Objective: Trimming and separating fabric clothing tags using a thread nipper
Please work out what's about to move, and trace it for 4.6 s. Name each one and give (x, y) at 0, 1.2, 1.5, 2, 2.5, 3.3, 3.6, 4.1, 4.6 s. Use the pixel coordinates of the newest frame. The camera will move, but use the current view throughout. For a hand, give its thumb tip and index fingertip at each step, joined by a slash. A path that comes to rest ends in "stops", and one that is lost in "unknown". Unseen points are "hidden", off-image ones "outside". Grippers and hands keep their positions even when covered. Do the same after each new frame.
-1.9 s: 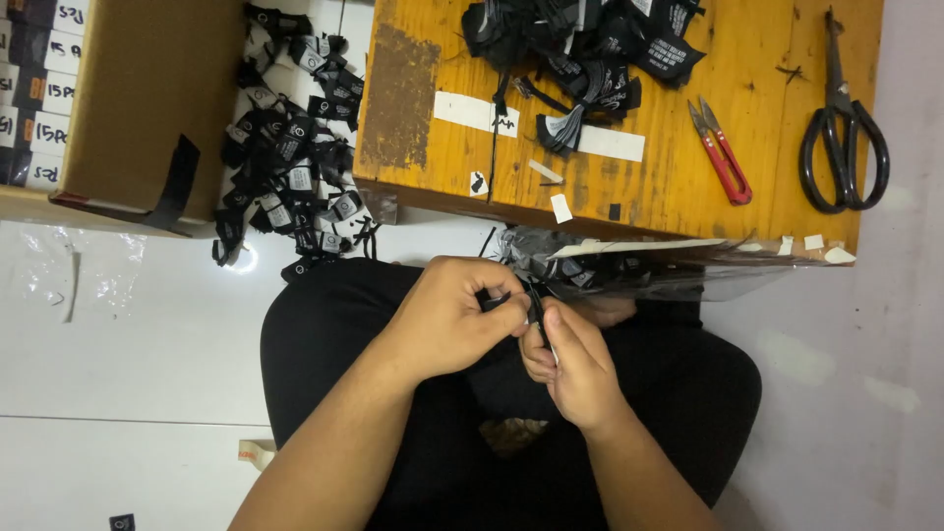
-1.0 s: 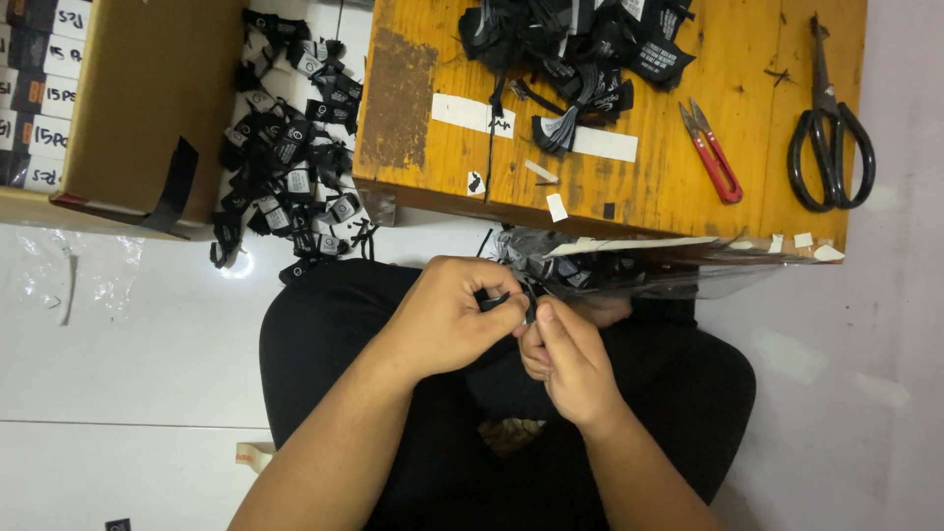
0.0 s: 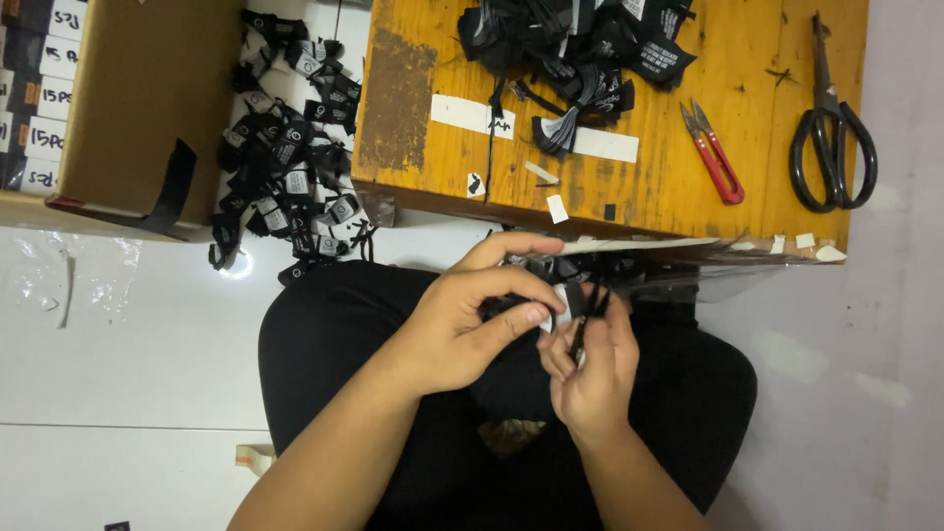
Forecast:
black thread nipper with white label: (586, 322) (616, 321) (618, 322) (618, 315) (598, 320) (579, 311) (581, 309) (584, 303) (583, 296)
bundle of black and white fabric tags: (549, 304) (542, 306) (538, 307) (530, 297) (524, 297) (517, 295) (516, 301) stops
left hand: (546, 312)/(558, 308) (515, 318)/(528, 297) (534, 317)/(541, 292) (542, 314)/(539, 302) (530, 312)/(527, 303) (525, 299)/(525, 293) (527, 304)/(529, 295) (522, 305)/(523, 304) (518, 303)/(522, 305)
right hand: (598, 312)/(579, 293) (557, 330)/(590, 297) (557, 328)/(588, 297) (554, 310)/(589, 289) (540, 313)/(559, 287) (549, 312)/(536, 307) (545, 313)/(537, 303) (545, 311)/(540, 296) (559, 313)/(544, 298)

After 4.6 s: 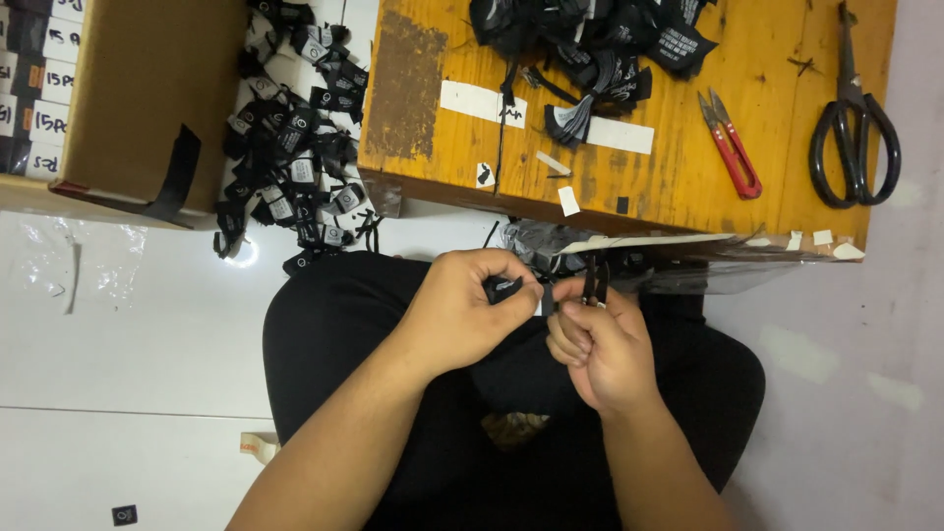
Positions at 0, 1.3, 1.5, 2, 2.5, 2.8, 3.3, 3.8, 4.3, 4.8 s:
black thread nipper with white label: (594, 288) (555, 324) stops
bundle of black and white fabric tags: (519, 292) (513, 282) stops
right hand: (569, 305)/(554, 289) (567, 311)/(525, 317) (565, 310)/(525, 318) (563, 308)/(531, 333) (562, 311)/(540, 342) (566, 307)/(528, 337) (562, 307)/(524, 331) (563, 304)/(524, 333) (568, 304)/(522, 323) (562, 306)/(520, 327)

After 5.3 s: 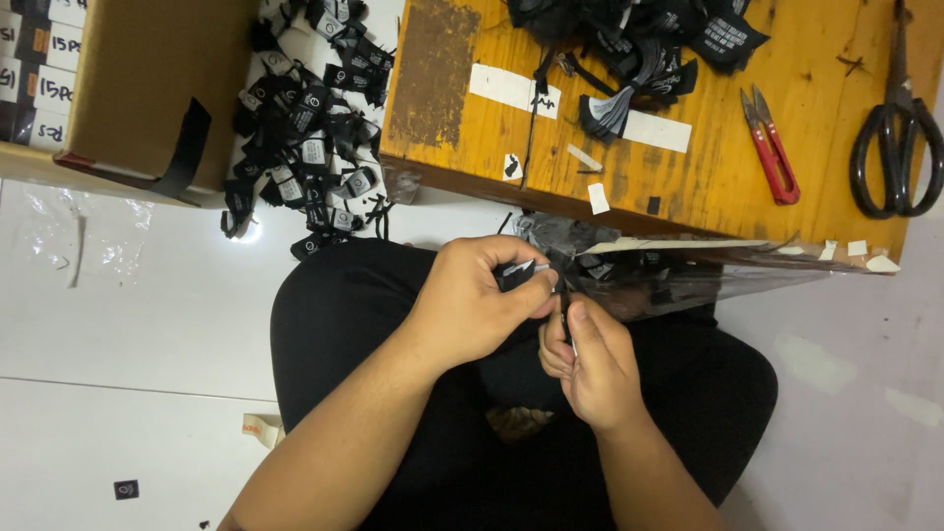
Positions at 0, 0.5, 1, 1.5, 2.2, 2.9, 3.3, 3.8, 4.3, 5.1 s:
right hand: (580, 300)/(535, 322) (580, 301)/(536, 324) (582, 298)/(537, 324) (577, 300)/(533, 316) (581, 298)/(532, 319) (580, 296)/(537, 319) (584, 292)/(538, 326) (585, 293)/(559, 345) (584, 291)/(564, 351) (584, 289)/(565, 351)

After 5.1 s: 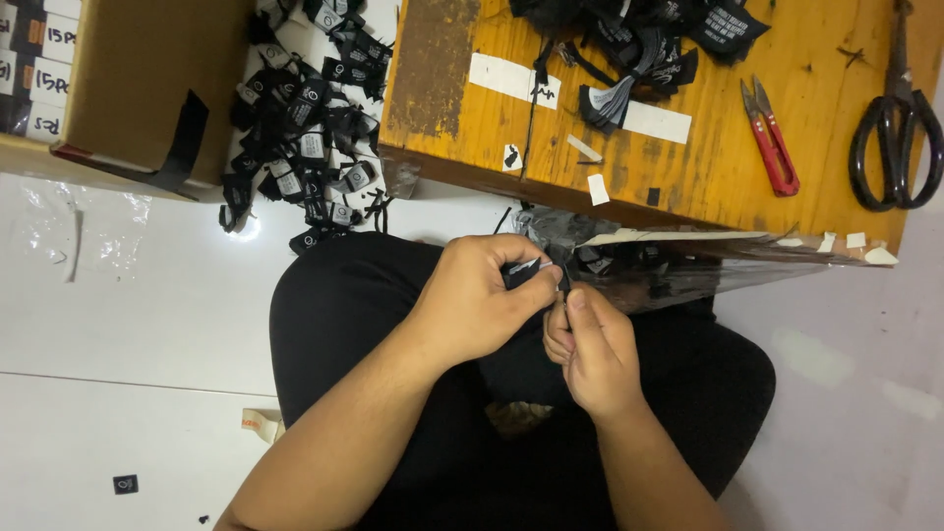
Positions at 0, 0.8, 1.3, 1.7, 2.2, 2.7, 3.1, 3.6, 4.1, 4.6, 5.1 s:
left hand: (547, 272)/(547, 280) (544, 270)/(549, 282) (545, 270)/(549, 279) (547, 272)/(551, 284) (545, 270)/(552, 282) (546, 272)/(550, 287) (535, 253)/(542, 266) (538, 257)/(545, 269) (543, 268)/(550, 285) stops
right hand: (582, 281)/(563, 344) (583, 291)/(542, 323) (581, 283)/(555, 345) (581, 281)/(560, 347) (580, 282)/(560, 347) (581, 281)/(561, 342) (587, 288)/(546, 318) (589, 291)/(541, 314) (580, 288)/(539, 328) (580, 284)/(559, 343) (581, 283)/(563, 340)

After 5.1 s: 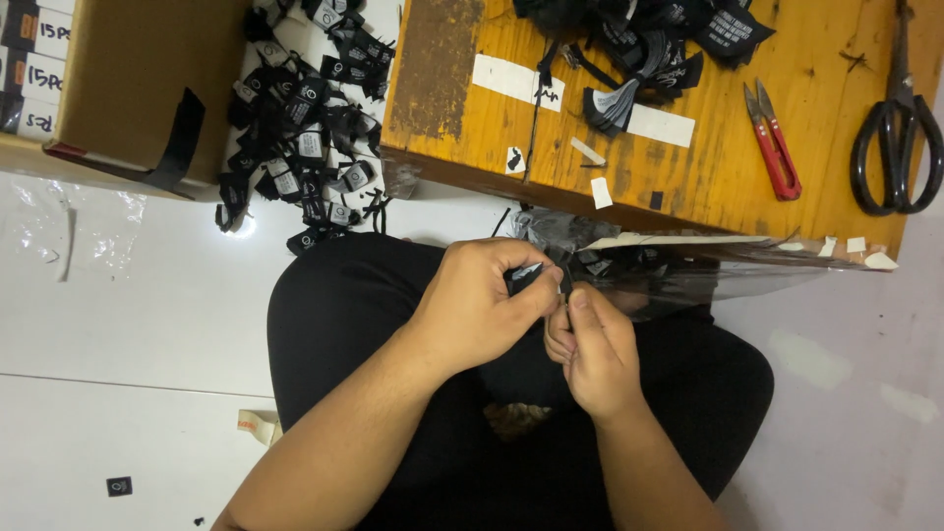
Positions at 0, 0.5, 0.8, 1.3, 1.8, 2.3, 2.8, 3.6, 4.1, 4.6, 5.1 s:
black thread nipper with white label: (569, 302) (571, 303) (569, 302) (574, 301) (574, 303) (622, 315) (617, 331) (636, 308) (636, 310) (633, 305) (585, 313)
bundle of black and white fabric tags: (531, 274) (532, 276) (532, 277) (531, 273) (525, 265) (541, 276) (535, 285) (556, 278) (558, 277) (547, 280) (536, 265)
left hand: (547, 272)/(551, 287) (549, 273)/(552, 285) (550, 275)/(554, 287) (548, 273)/(553, 286) (543, 260)/(547, 269) (550, 264)/(563, 281) (561, 298)/(547, 313) (538, 301)/(567, 274) (543, 287)/(570, 280) (572, 283)/(570, 286) (555, 263)/(554, 274)
right hand: (584, 285)/(565, 341) (585, 281)/(563, 346) (584, 280)/(562, 346) (590, 282)/(553, 335) (591, 289)/(542, 312) (572, 309)/(578, 290) (573, 308)/(574, 298) (576, 298)/(590, 289) (582, 295)/(592, 288) (581, 295)/(584, 285) (616, 294)/(554, 296)

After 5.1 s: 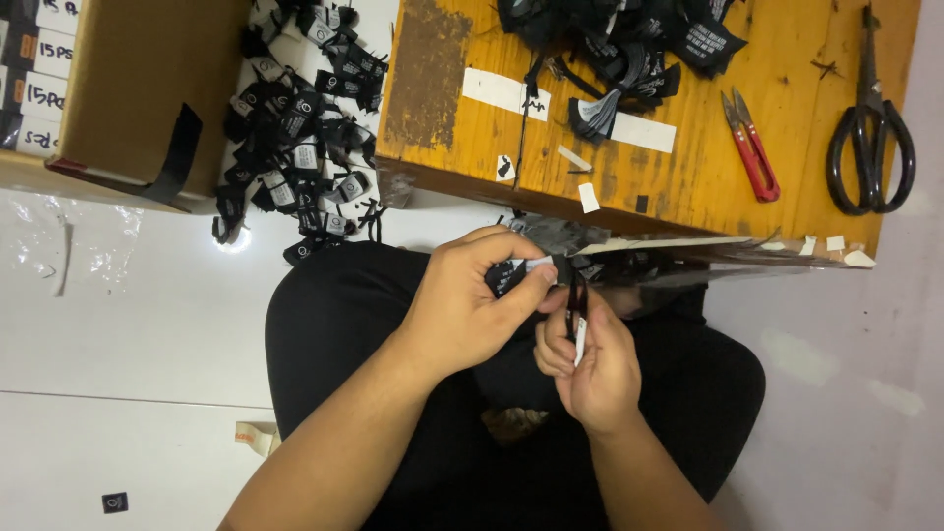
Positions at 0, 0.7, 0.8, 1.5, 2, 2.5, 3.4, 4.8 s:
right hand: (606, 300)/(546, 302) (582, 305)/(538, 317) (580, 306)/(541, 316) (582, 299)/(536, 318) (580, 300)/(530, 323) (575, 300)/(533, 325) stops

